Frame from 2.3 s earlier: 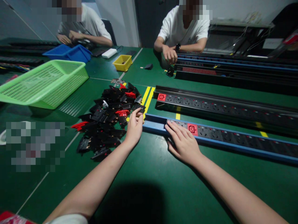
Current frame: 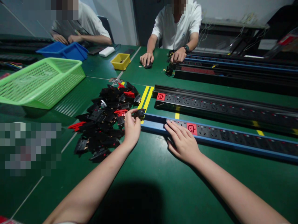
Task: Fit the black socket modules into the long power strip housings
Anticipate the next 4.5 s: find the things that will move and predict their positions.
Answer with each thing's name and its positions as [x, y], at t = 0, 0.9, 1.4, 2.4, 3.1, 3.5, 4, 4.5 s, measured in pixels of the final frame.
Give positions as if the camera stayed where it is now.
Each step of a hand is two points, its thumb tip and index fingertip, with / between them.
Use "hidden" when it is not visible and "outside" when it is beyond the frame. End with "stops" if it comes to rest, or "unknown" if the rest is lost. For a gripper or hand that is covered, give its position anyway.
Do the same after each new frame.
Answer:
left hand: [137, 119]/[137, 111] [138, 120]/[137, 116] [139, 120]/[137, 111] [140, 115]/[133, 110] [137, 114]/[136, 114] [139, 115]/[135, 110] [135, 113]/[139, 112] [135, 112]/[140, 110]

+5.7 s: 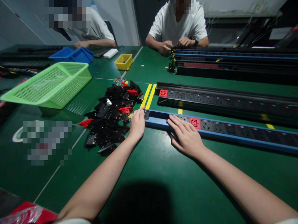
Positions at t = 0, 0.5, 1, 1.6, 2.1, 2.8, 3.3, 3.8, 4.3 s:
black socket module: [146, 114] [146, 114] [146, 114] [150, 115] [163, 118] [164, 118] [164, 118] [168, 118] [170, 119]
left hand: [143, 110]/[146, 108] [149, 113]/[146, 107] [148, 113]/[144, 106] [151, 115]/[149, 107] [163, 125]/[159, 112] [165, 128]/[161, 113] [162, 127]/[162, 115] [160, 128]/[165, 121] [158, 119]/[161, 114]

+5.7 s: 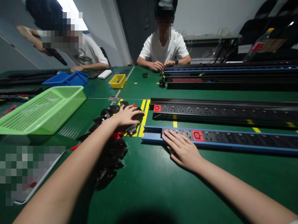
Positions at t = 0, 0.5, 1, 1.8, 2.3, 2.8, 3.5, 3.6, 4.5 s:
black socket module: [138, 116] [140, 118] [138, 123] [137, 123] [139, 122] [138, 123] [138, 122] [139, 123] [141, 123]
left hand: [140, 122]/[144, 112] [144, 122]/[143, 112] [141, 130]/[142, 127] [136, 130]/[132, 125] [139, 131]/[137, 125] [138, 128]/[136, 126] [141, 126]/[136, 122] [141, 126]/[136, 123] [143, 128]/[138, 126]

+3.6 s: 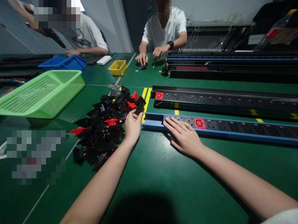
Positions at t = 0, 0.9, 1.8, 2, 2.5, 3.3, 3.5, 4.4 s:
black socket module: [139, 110] [142, 110] [141, 117] [139, 116] [138, 115] [141, 117] [142, 117] [148, 118]
left hand: [142, 113]/[137, 110] [143, 115]/[139, 113] [134, 113]/[137, 113] [134, 112]/[135, 110] [137, 112]/[137, 110] [139, 112]/[140, 111] [139, 112]/[140, 111] [148, 116]/[145, 110]

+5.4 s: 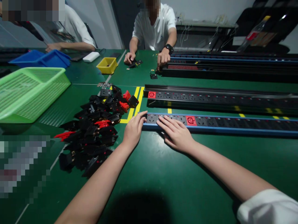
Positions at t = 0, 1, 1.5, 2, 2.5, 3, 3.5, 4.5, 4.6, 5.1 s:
left hand: [144, 119]/[147, 113] [146, 119]/[149, 116] [139, 115]/[140, 110] [136, 114]/[137, 111] [137, 114]/[137, 112] [137, 115]/[138, 112] [137, 113]/[136, 110] [130, 103]/[137, 99] [130, 103]/[136, 100] [133, 107]/[132, 100]
right hand: [166, 135]/[157, 122] [162, 134]/[156, 121] [147, 123]/[154, 114] [145, 119]/[154, 115] [146, 118]/[153, 115] [149, 117]/[152, 115] [152, 116]/[152, 115] [151, 121]/[154, 111] stops

